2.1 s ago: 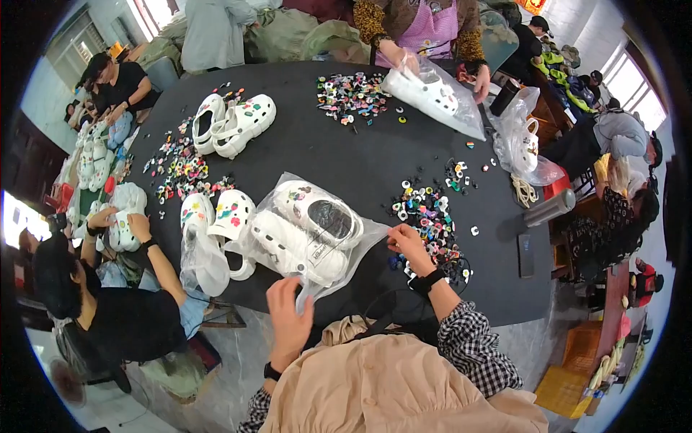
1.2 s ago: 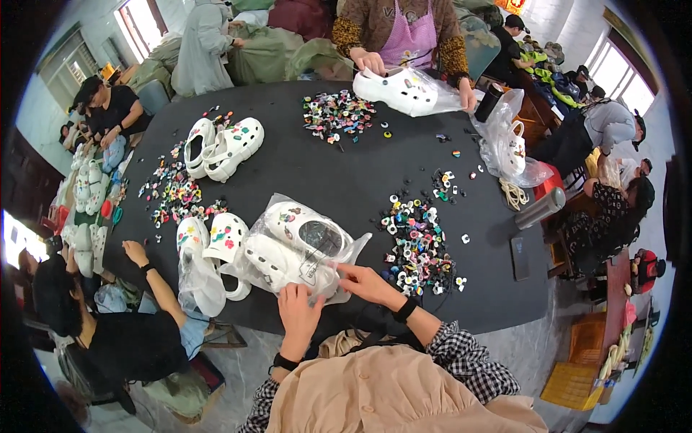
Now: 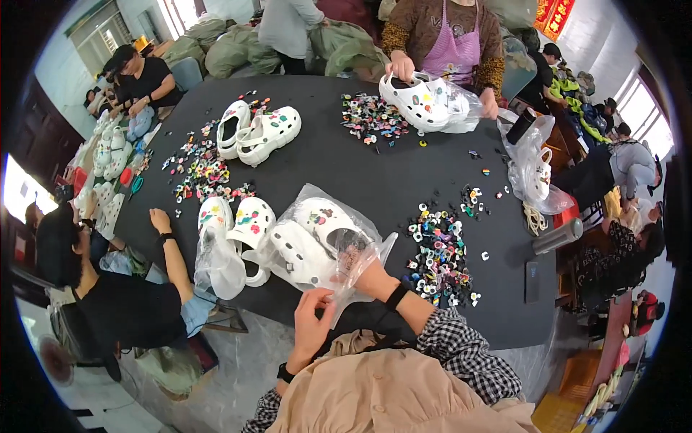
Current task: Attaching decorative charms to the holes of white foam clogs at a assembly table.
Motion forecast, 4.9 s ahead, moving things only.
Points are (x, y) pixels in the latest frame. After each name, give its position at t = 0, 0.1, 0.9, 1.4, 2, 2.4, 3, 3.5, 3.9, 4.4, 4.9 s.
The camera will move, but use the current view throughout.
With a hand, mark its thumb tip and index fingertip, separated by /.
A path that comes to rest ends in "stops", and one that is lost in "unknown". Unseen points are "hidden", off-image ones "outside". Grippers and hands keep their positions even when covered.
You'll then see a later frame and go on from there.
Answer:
clear plastic bag: (330, 249) (330, 249) (347, 252) (364, 255) (321, 248) (216, 240) (221, 227) (339, 274) (399, 262) (385, 291) (404, 272)
white foam clog with charms: (333, 227) (333, 228) (343, 226) (349, 234) (328, 232) (376, 239) (344, 229) stops
white foam clog with charms: (301, 254) (297, 257) (325, 263) (344, 279) (340, 289) (362, 280) (306, 276) (273, 283) stops
left hand: (333, 305)/(331, 294) (319, 303)/(317, 294) (300, 288)/(295, 276) (309, 252)/(314, 254) (235, 228)/(239, 217) (145, 263)/(140, 249) (211, 286)/(206, 267) (361, 321)/(384, 312) (313, 319)/(309, 292) (387, 314)/(385, 284) (331, 307)/(334, 297)
right hand: (332, 283)/(340, 256) (332, 290)/(336, 250) (367, 282)/(363, 247) (387, 280)/(374, 255) (399, 291)/(382, 262) (416, 288)/(401, 258) (343, 293)/(345, 264) (382, 327)/(367, 276) (441, 282)/(435, 274) (396, 288)/(383, 275) (419, 260)/(403, 242)

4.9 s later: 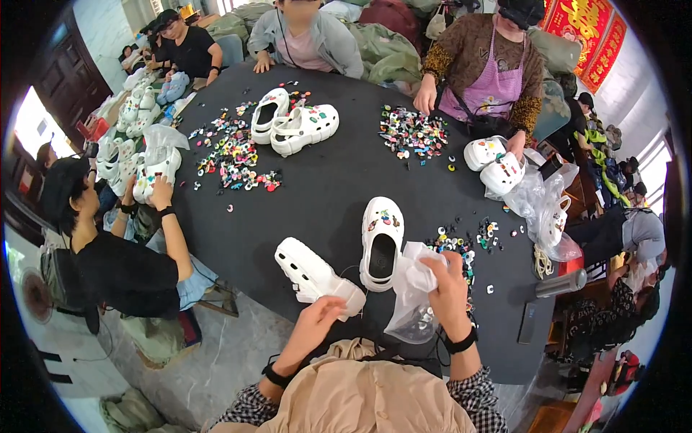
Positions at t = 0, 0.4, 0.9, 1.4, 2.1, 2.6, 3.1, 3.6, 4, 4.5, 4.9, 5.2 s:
clear plastic bag: (416, 290) (396, 278) (400, 274) (399, 273) (397, 263) (398, 257) (349, 296) (333, 310) (339, 314) (334, 315) stops
white foam clog with charms: (382, 241) (382, 241) (383, 236) (384, 236) (384, 235) (384, 236) (367, 271) (356, 289) stops
white foam clog with charms: (319, 278) (323, 274) (329, 235) (339, 242) (337, 242) (340, 242) (327, 254) (324, 255) stops
left hand: (339, 310)/(344, 301) (324, 299)/(328, 295) (338, 262)/(335, 245) (369, 269)/(356, 252) (364, 271)/(348, 249) (368, 267)/(354, 246) (327, 285)/(332, 267) (312, 288)/(314, 269) (341, 293)/(338, 288) (340, 306)/(339, 289) (332, 302)/(335, 291) (332, 300)/(336, 290)
right hand: (435, 282)/(425, 262) (388, 268)/(385, 260) (383, 266)/(381, 255) (378, 264)/(374, 244) (373, 258)/(378, 246) (371, 252)/(373, 244) (377, 310)/(368, 295) (447, 312)/(444, 302) (431, 310)/(428, 303) (424, 298)/(423, 292) (438, 297)/(441, 292) (451, 278)/(451, 275)

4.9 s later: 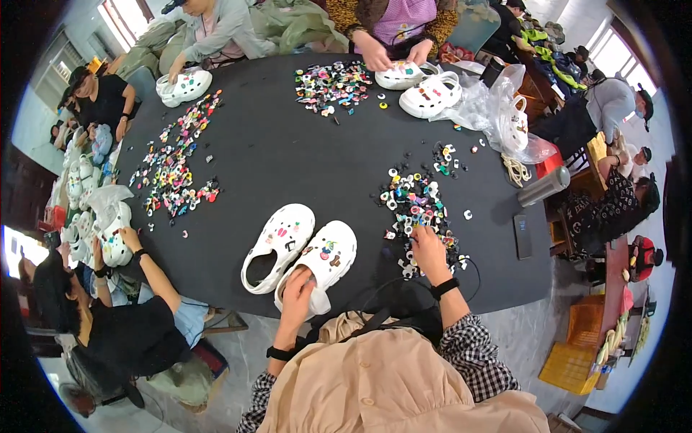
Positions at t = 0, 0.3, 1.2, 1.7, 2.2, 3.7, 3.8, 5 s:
right hand: (416, 242)/(417, 235) (423, 217)/(422, 214) (424, 212)/(421, 208) (418, 221)/(417, 218) (412, 202)/(408, 202) (382, 241)/(387, 220) (383, 241)/(388, 221) (405, 223)/(405, 213)

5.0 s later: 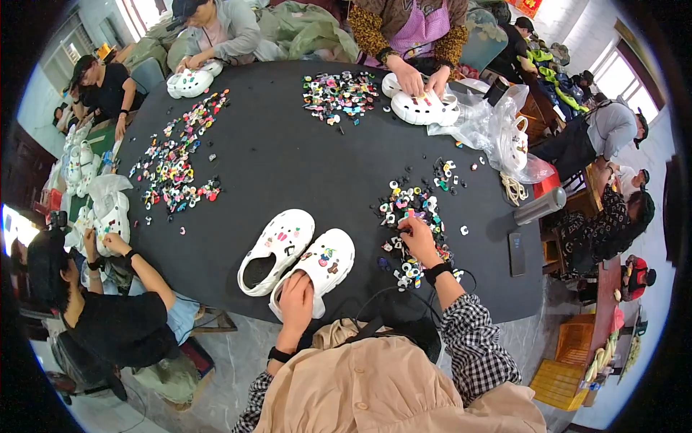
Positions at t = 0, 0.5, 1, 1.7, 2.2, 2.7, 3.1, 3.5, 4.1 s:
dark red shoe charm: hidden hidden (404, 227) (412, 231) (372, 229) (321, 241) (324, 245) stops
left hand: (309, 286)/(310, 277) (310, 286)/(309, 278) (310, 286)/(310, 277) (310, 288)/(305, 277) (310, 279)/(311, 271) (309, 263)/(317, 257) (316, 257)/(320, 254) (316, 260)/(321, 257) (316, 265)/(320, 256)
right hand: (402, 235)/(403, 225) (407, 234)/(403, 224) (408, 229)/(400, 227) (419, 227)/(413, 225) (377, 229)/(373, 225) (327, 238)/(327, 235) (327, 242)/(327, 239) (328, 243)/(328, 239) (327, 245)/(325, 230)

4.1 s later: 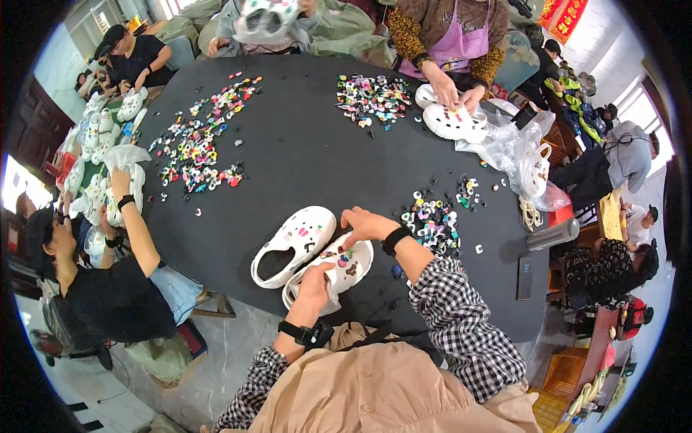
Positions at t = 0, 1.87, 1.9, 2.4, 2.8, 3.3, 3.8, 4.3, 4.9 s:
blue shoe charm: (397, 272) (397, 272) (397, 272) (401, 271) (404, 267) (421, 265) (445, 264) hidden hidden
right hand: (346, 245)/(345, 231) (383, 247)/(381, 231) (391, 249)/(389, 235) (403, 278)/(403, 267) (409, 271)/(407, 262) (423, 270)/(421, 258) (448, 267)/(446, 257) (510, 265)/(509, 254) (526, 307)/(529, 298)

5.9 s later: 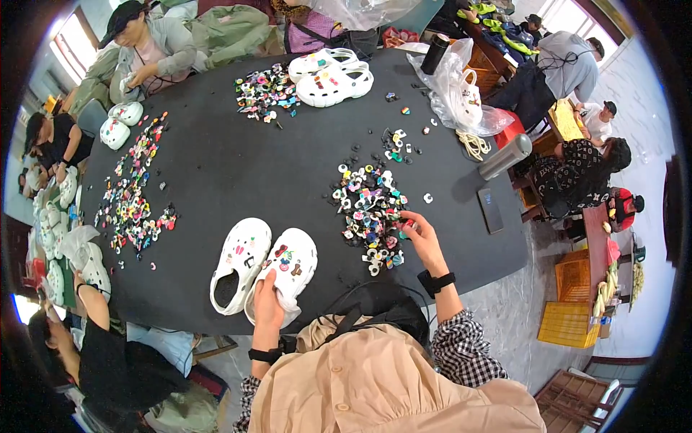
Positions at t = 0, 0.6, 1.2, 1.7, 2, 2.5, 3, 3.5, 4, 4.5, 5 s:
left hand: (272, 271)/(272, 263) (271, 270)/(273, 263) (271, 271)/(273, 263) (271, 271)/(274, 263) (272, 271)/(275, 263) (275, 271)/(278, 267) (282, 273)/(284, 268) (283, 297)/(270, 281) (232, 292)/(219, 278) (257, 288)/(247, 279) (260, 295)/(253, 283)
right hand: (405, 227)/(402, 214) (415, 232)/(409, 222) (370, 249)/(363, 243) (403, 228)/(401, 224) (407, 207)/(404, 201) (401, 219)/(404, 208) (405, 225)/(409, 219) (406, 224)/(403, 216) (389, 228)/(385, 217) (396, 218)/(396, 214) (380, 168)/(376, 166)

